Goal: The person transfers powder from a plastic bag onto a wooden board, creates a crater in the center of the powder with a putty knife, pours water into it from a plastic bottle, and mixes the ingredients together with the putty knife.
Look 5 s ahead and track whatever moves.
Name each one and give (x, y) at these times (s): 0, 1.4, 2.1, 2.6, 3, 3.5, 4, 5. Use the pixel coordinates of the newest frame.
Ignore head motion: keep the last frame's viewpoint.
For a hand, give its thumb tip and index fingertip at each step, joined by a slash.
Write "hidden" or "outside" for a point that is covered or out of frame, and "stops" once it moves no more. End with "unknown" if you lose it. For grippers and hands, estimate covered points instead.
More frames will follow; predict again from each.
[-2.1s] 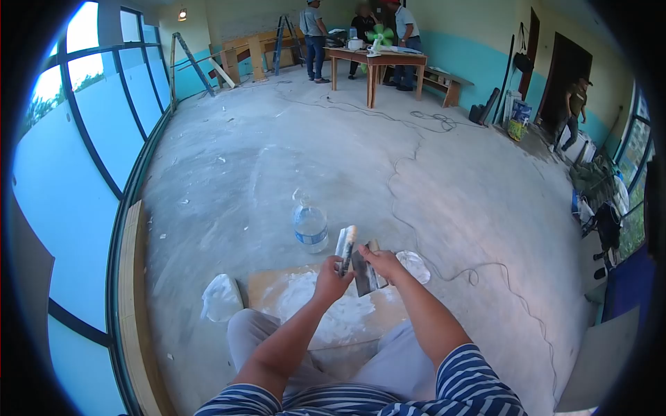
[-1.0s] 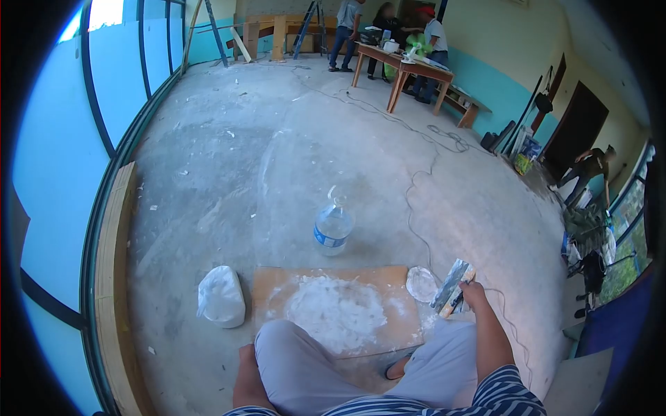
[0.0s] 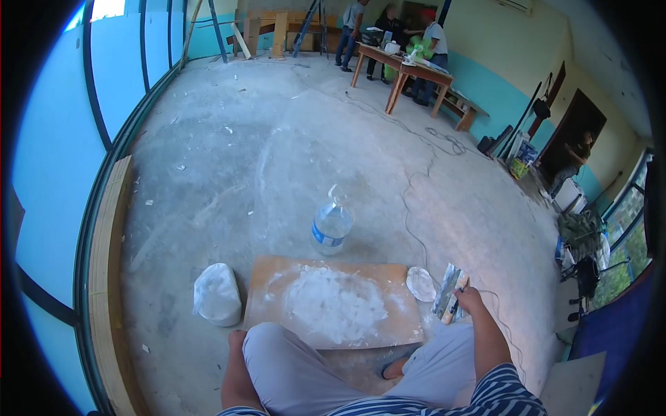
wooden board with white stain: (334, 304) (258, 216) (268, 246) (325, 289) (334, 296) (344, 299) stops
wide putty knife with wooden handle: (450, 293) (451, 291) (459, 292) (459, 293) (458, 293) (452, 293) (447, 289) (394, 307)
left hand: (248, 329)/(243, 332) (204, 141)/(196, 150) (141, 157)/(139, 172) (196, 292)/(203, 291) (240, 331)/(237, 334) (264, 323)/(258, 326) (289, 272)/(293, 266) (406, 305)/(387, 301)
right hand: (455, 290)/(461, 293) (455, 289)/(458, 291) (464, 289)/(465, 295) (464, 290)/(466, 295) (462, 290)/(465, 295) (456, 290)/(461, 293) (450, 290)/(454, 293) (395, 314)/(397, 309)

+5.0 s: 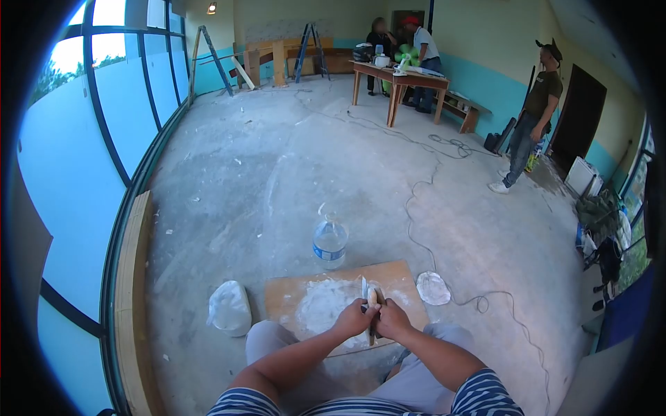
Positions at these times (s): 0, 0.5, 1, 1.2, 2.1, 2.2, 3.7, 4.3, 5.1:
wide putty knife with wooden handle: (370, 309) (357, 312) (365, 318) stops
left hand: (378, 306)/(365, 304) (358, 297)/(350, 297) (369, 311)/(364, 305) (368, 310)/(364, 304) stops
right hand: (371, 316)/(375, 311) (377, 304)/(377, 297) (382, 307)/(377, 299) (381, 307)/(377, 299) (379, 309)/(378, 297) (379, 309)/(378, 297) (378, 313)/(373, 304) stops

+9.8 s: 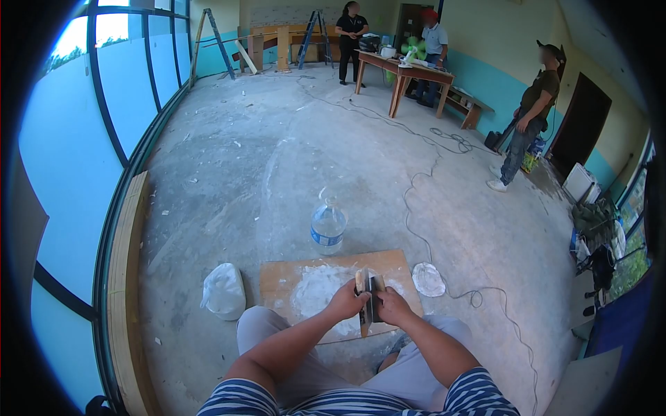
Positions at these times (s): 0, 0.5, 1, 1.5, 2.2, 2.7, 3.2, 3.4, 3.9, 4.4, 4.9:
wide putty knife with wooden handle: (363, 303) (363, 303) (369, 279) (375, 275) (354, 284) stops
smaller putty knife with dark blade: (376, 296) (374, 298) (417, 275) (397, 289) (387, 283) (385, 286) stops
left hand: (368, 295)/(362, 284) (368, 295)/(364, 284) (369, 292)/(367, 275) (368, 291)/(371, 272) (357, 278)/(350, 270) (360, 279)/(351, 272) stops
right hand: (378, 302)/(372, 294) (378, 301)/(372, 297) (425, 266)/(414, 268) (397, 274)/(388, 282) (395, 277)/(398, 276) (391, 281)/(396, 278) (390, 282)/(394, 280) stops

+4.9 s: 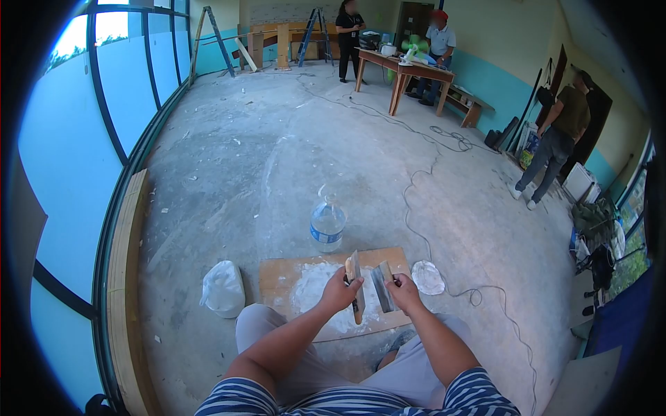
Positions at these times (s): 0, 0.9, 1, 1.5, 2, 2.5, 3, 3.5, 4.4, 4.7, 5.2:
white plastic bag of powder: (222, 289) (222, 289) (222, 289) (222, 289) (222, 289) (222, 289) (222, 289) (229, 288) (271, 290) stops
wide putty knife with wooden handle: (355, 286) (355, 287) (355, 286) (343, 290) (225, 283) (254, 372) (245, 359) stops
smaller putty knife with dark blade: (384, 287) (384, 286) (384, 287) (381, 290) (376, 298) (337, 343) (342, 357) (342, 364) (337, 360) stops
left hand: (362, 279)/(352, 272) (361, 280)/(350, 270) (361, 280)/(350, 270) (356, 280)/(341, 268) (218, 279)/(213, 272) (247, 368)/(238, 364) (222, 280)/(205, 280) (221, 282)/(220, 285) (260, 286)/(256, 286) (250, 307)/(243, 304) (264, 310)/(257, 302)
right hand: (386, 282)/(391, 280) (384, 283)/(390, 279) (384, 283)/(391, 279) (385, 286)/(388, 282) (378, 296)/(383, 290) (346, 344)/(345, 340) (352, 355)/(351, 354) (353, 359)/(350, 359) (346, 358)/(343, 352) (344, 320)/(345, 308) (399, 299)/(403, 287)

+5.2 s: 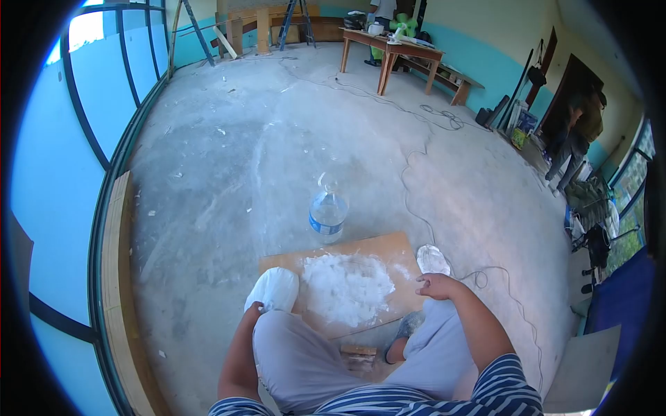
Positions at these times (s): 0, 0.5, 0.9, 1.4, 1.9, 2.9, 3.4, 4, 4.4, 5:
smaller putty knife with dark blade: (358, 357) (358, 357) (358, 357) (358, 357) (366, 356) hidden hidden hidden (247, 305) hidden
left hand: (271, 314)/(261, 305) (267, 335)/(266, 334) (260, 291)/(253, 298) (294, 285)/(283, 276) (365, 348)/(362, 342) (242, 295)/(241, 294) (269, 316)/(268, 317) (281, 322)/(278, 322) (243, 312)/(241, 307) (257, 287)/(256, 285)
right hand: (417, 293)/(419, 279) (422, 291)/(425, 280) (419, 290)/(420, 281) (416, 291)/(416, 280) (409, 294)/(408, 281) (417, 290)/(418, 279) (331, 298)/(326, 286) (276, 298)/(269, 293) (281, 272)/(279, 271) (283, 274)/(277, 260)

